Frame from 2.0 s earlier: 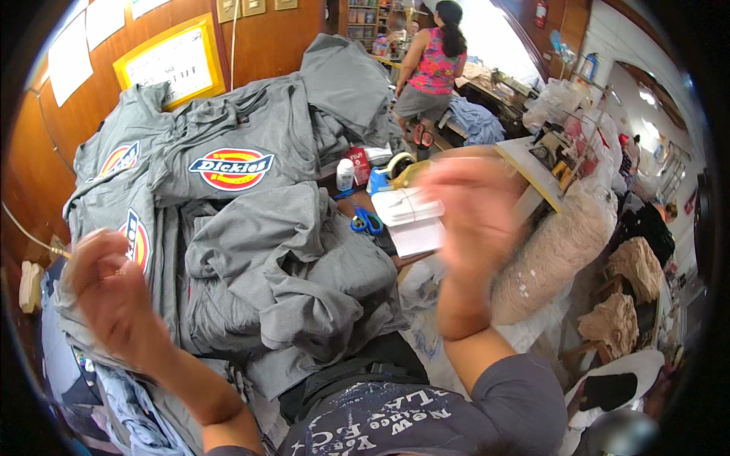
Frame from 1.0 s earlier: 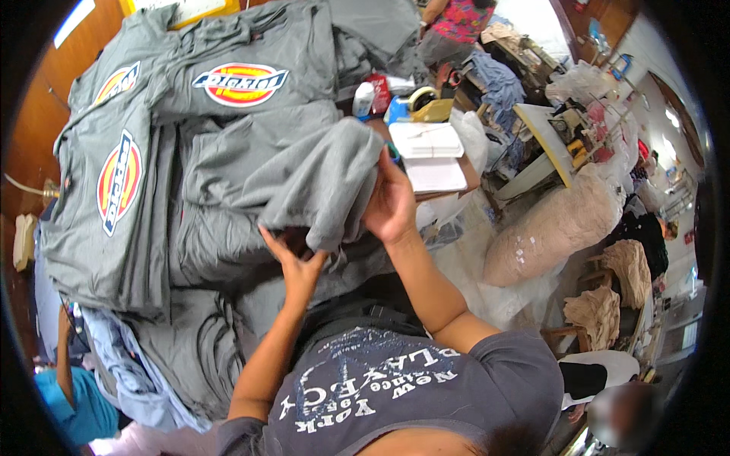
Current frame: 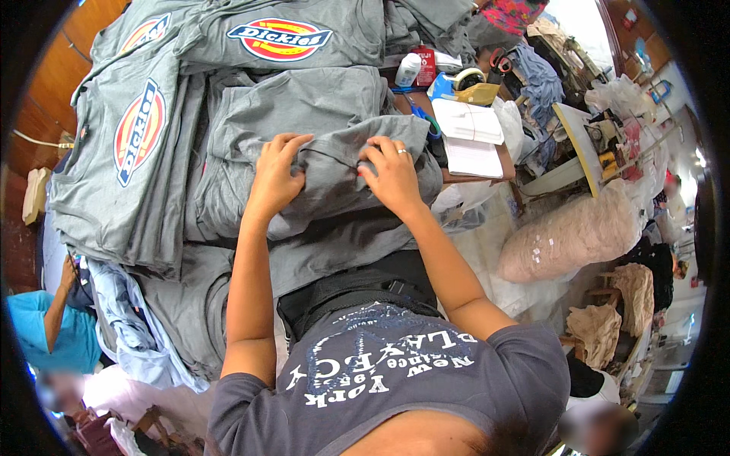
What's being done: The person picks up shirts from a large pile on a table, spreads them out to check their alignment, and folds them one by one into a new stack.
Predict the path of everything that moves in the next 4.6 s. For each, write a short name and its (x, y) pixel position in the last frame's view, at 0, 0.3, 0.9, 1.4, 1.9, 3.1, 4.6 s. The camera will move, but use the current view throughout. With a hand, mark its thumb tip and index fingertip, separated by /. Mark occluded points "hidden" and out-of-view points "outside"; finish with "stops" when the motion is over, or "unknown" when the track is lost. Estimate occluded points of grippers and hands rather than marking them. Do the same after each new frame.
gray Dickies tank top: (317, 154) (335, 151) (338, 159) (331, 154) hidden (332, 141) (339, 216)
left hand: (303, 171)/(311, 140) (348, 194)/(344, 170) (399, 244)/(397, 237) (371, 227)/(363, 212) (392, 306)/(400, 277) (302, 153)/(284, 134) (240, 217)/(278, 210)
right hand: (364, 169)/(369, 155) (445, 156)/(445, 154) (343, 219)/(337, 208) unknown

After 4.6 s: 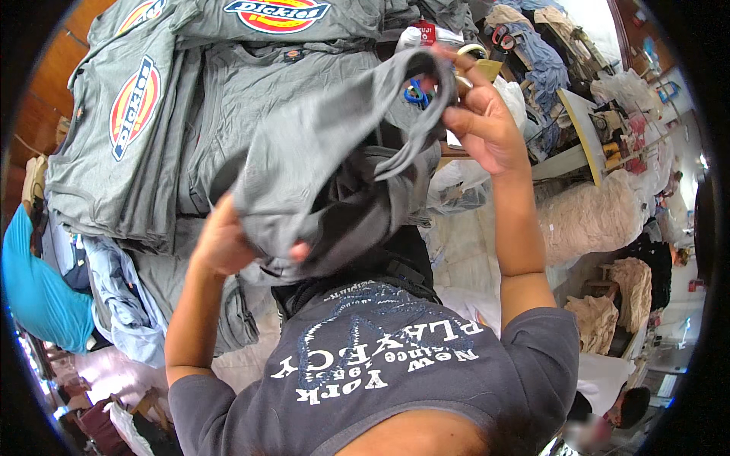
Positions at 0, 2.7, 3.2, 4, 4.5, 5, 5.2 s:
gray Dickies tank top: (331, 177) (295, 29) (290, 76) (309, 118) (310, 131) (307, 139) (302, 128)
right hand: (465, 103)/(446, 56) (597, 9)/outside unknown

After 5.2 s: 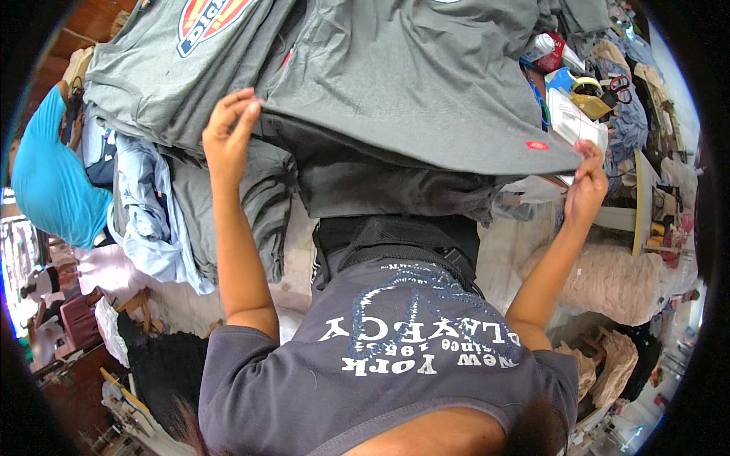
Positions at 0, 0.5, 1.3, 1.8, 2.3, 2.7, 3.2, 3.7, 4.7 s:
gray Dickies tank top: (411, 85) (420, 56) (417, 128) (417, 125) (406, 155) (409, 142) (415, 162) (415, 199) (406, 145)
left hand: (258, 109)/(259, 106) (207, 104)/(229, 70) (231, 233)/(238, 226) (297, 110)/(282, 109) (263, 183)/(259, 169) (309, 163)/(294, 142) (392, 167)/(380, 148) (278, 184)/(329, 169) (313, 39)/(323, 42)
right hand: (578, 173)/(582, 168) (626, 151)/(625, 138) (552, 246)/(547, 241) (521, 157)/(527, 169) (517, 217)/(523, 210) (515, 173)/(525, 167) (499, 143)/(509, 139) (540, 189)/(519, 183) (523, 78)/(510, 78)

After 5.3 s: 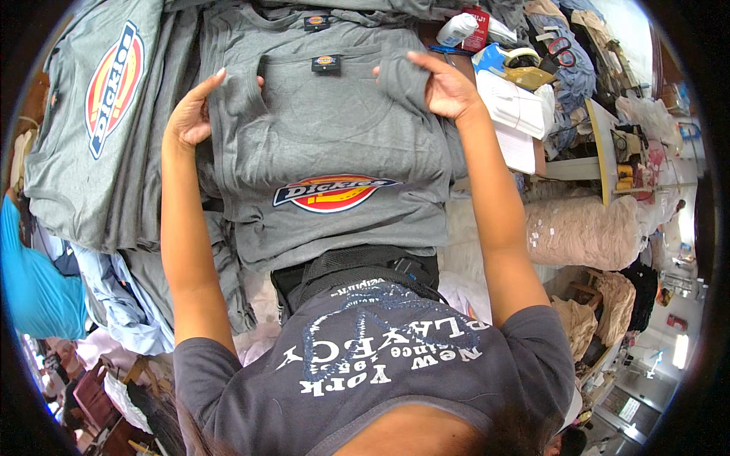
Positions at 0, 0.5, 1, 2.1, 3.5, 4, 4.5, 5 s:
gray Dickies tank top: (333, 165) (348, 339) (325, 168) (328, 175) (331, 168) (333, 169) (328, 165) (329, 163)
left hand: (215, 72)/(239, 75) (88, 359)/(91, 336) (203, 92)/(220, 94) (226, 77)/(210, 76) (221, 70)/(223, 58) (282, 140)/(261, 111) (416, 180)/(423, 138) (413, 193)/(422, 147)
right hand: (418, 52)/(393, 57) (625, 220)/(610, 198) (420, 50)/(405, 51) (385, 71)/(400, 61) (389, 53)/(395, 36) (381, 138)/(391, 107) (399, 50)/(410, 54) (394, 45)/(391, 55)

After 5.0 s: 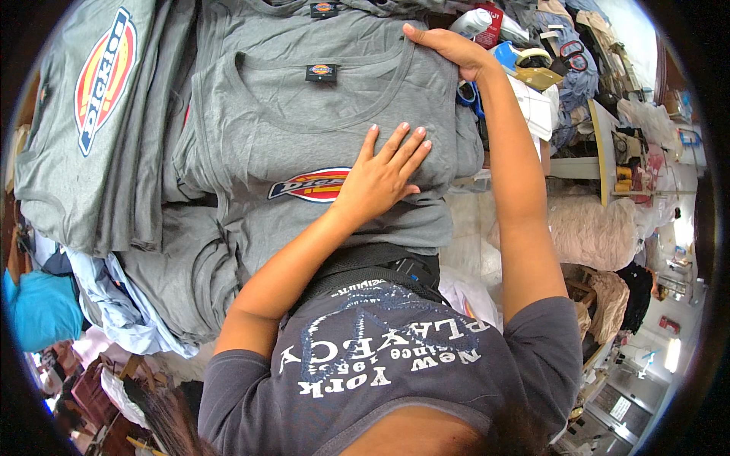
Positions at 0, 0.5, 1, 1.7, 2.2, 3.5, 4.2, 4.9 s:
gray Dickies tank top: (331, 157) (335, 158) (330, 150) (332, 153) (336, 160) (328, 177) (338, 175) (334, 168)
left hand: (418, 191)/(430, 145) (421, 198)/(432, 146) (407, 172)/(418, 139) (251, 30)/(218, 35) (198, 174)/(193, 181) (201, 228)/(189, 227) (244, 202)/(242, 189) (239, 60)/(232, 51)
right hand: (405, 38)/(400, 47) (397, 38)/(406, 37) (394, 34)/(408, 29) (403, 22)/(426, 19) (461, 164)/(462, 167) (471, 205)/(464, 203) (455, 188)/(457, 167) (405, 58)/(416, 41)

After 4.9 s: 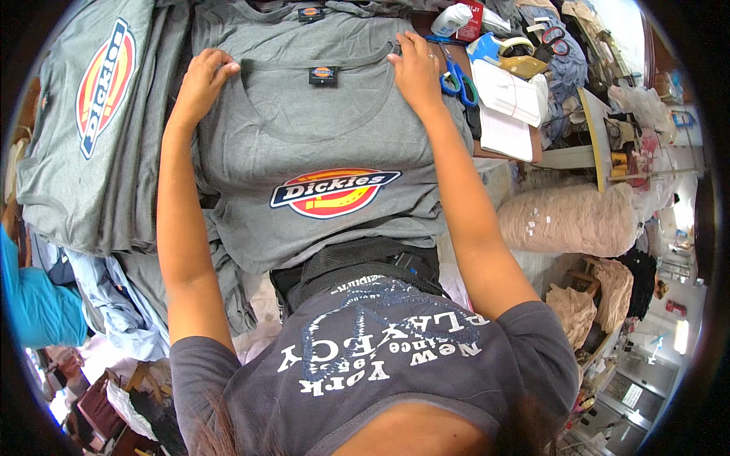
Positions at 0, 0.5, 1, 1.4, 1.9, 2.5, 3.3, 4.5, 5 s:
gray Dickies tank top: (328, 165) (325, 178) (346, 236) (322, 160) (323, 160) (320, 159) (321, 157) (318, 148) (323, 145)
left hand: (233, 65)/(227, 56) (184, 77)/(160, 80) (111, 151)/(88, 137) (228, 63)/(214, 56) (418, 181)/(416, 131) (415, 177)/(413, 132) (217, 44)/(208, 46) (417, 150)/(410, 104) unknown
right hand: (392, 56)/(401, 39) (470, 44)/(467, 32) (558, 114)/(543, 82) (388, 38)/(390, 30) (388, 29)/(395, 29) (384, 25)/(391, 24) (390, 36)/(397, 33) (389, 18)/(398, 18) (389, 7)/(395, 6)

